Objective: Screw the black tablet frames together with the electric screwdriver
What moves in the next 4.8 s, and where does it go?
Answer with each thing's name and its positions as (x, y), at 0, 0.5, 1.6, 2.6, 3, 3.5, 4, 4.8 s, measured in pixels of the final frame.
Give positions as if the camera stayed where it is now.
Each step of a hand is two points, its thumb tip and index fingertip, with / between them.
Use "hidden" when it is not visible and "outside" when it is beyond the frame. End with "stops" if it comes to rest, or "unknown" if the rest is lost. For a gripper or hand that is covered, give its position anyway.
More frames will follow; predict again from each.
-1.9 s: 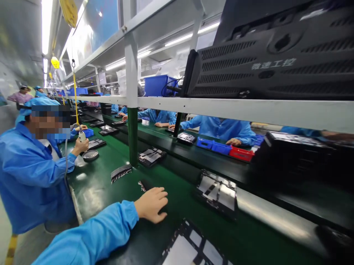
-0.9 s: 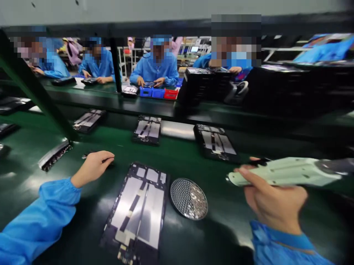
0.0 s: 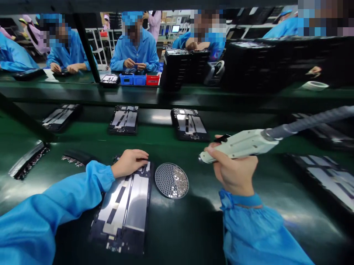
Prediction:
pale green electric screwdriver: (241, 145) (242, 144) (208, 174) (205, 174) (170, 161) (157, 162) (158, 164) (206, 173)
black tablet frame: (124, 206) (124, 198) (131, 216) (130, 220) (130, 225) (132, 233) (136, 236) (133, 231)
left hand: (147, 161)/(149, 160) (148, 175)/(153, 165) (149, 194)/(152, 180) stops
right hand: (206, 146)/(218, 141) (210, 147)/(218, 140) (183, 175)/(185, 168) (181, 174)/(184, 166) (162, 163)/(165, 153) (150, 166)/(150, 157) (150, 168)/(148, 160) (181, 175)/(183, 167)

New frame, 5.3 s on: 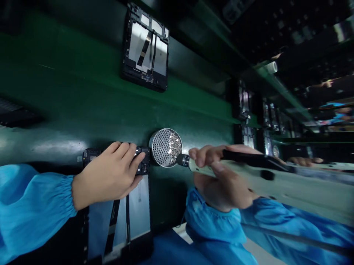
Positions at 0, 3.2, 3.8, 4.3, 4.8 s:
pale green electric screwdriver: (274, 180) (299, 120) (284, 127) (279, 127) (289, 129)
black tablet frame: (119, 206) (271, 99) stops
right hand: (209, 161)/(228, 149) (289, 117)/(292, 113) (267, 128)/(270, 125) (261, 128)/(266, 125) (270, 129)/(275, 125)

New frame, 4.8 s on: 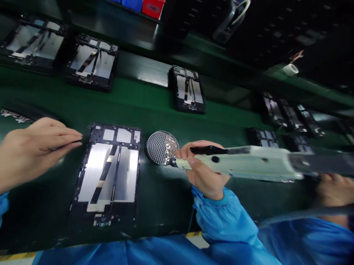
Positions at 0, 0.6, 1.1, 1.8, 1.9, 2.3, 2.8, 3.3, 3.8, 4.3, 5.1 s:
pale green electric screwdriver: (241, 163) (281, 142) (281, 146) (263, 140) (262, 140) (265, 142) (266, 144) (327, 176) (304, 171) (302, 171) (282, 179)
black tablet frame: (108, 175) (108, 175) (123, 183) (149, 193) (152, 193) (158, 197) (159, 200) (159, 201) (162, 207) (160, 208) (161, 217)
left hand: (74, 144)/(79, 141) (140, 133)/(142, 130) (147, 157)/(147, 143) (169, 172)/(166, 155) (172, 172)/(168, 156) (177, 173)/(173, 155) (178, 174)/(172, 156) (174, 173)/(174, 161) (174, 179)/(177, 166) (176, 181)/(174, 161) (179, 182)/(175, 159)
right hand: (187, 156)/(195, 146) (197, 135)/(214, 124) (203, 139)/(220, 125) (199, 143)/(208, 130) (201, 143)/(212, 130) (204, 144)/(215, 132) (198, 145)/(209, 136) (246, 162)/(260, 153) (231, 162)/(242, 155) (230, 163)/(242, 157) (206, 170)/(217, 158)

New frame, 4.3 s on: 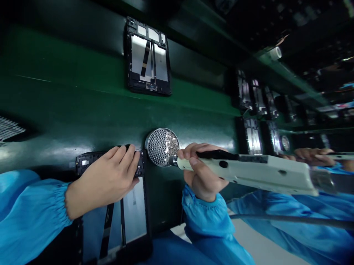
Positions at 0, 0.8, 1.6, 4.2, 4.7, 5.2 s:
pale green electric screwdriver: (249, 170) (214, 196) (219, 181) (287, 111) (264, 140) (271, 137)
black tablet frame: (114, 208) (132, 207) (133, 198) (168, 69) stops
left hand: (137, 176)/(138, 154) (139, 177)/(140, 153) (126, 221)/(125, 186) unknown
right hand: (188, 158)/(199, 153) (154, 172)/(157, 163) (152, 166)/(158, 161) (250, 132)/(263, 111) (211, 123)/(217, 113) (212, 127)/(228, 115)

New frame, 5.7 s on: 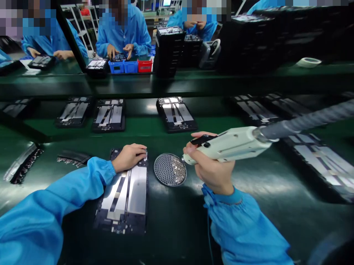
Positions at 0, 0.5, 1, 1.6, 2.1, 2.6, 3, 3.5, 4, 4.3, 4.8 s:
pale green electric screwdriver: (230, 146) (225, 145) (228, 174) (203, 175) (188, 175) (155, 154) (151, 154) (181, 166) (196, 172) (194, 173) (145, 165)
black tablet frame: (124, 191) (124, 191) (125, 207) (125, 205) (123, 204) (119, 199) (117, 195) (121, 195) (125, 195) (124, 195) (117, 197)
left hand: (146, 155)/(148, 155) (149, 162)/(150, 158) (146, 182)/(148, 168) (147, 188)/(147, 172) (149, 189)/(150, 175) (149, 187)/(150, 173) stops
right hand: (186, 147)/(192, 136) (185, 146)/(190, 137) (187, 170)/(192, 163) (174, 174)/(175, 167) (169, 171)/(170, 162) (145, 157)/(143, 151) (145, 160)/(141, 153) (169, 166)/(168, 157) (175, 175)/(173, 165) (175, 175)/(174, 163) (139, 169)/(134, 161)

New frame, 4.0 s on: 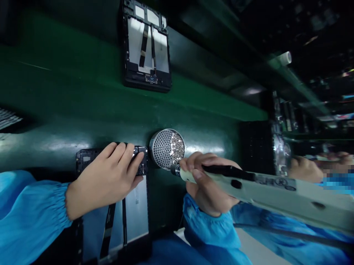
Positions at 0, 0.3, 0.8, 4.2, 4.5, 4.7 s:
pale green electric screwdriver: (265, 191) (267, 195) hidden (271, 176) (267, 175) (269, 175)
right hand: (193, 170)/(207, 164) (196, 172)/(212, 163) (151, 170)/(157, 166) (203, 158)/(216, 153) (200, 158)/(215, 153) (199, 158)/(215, 156)

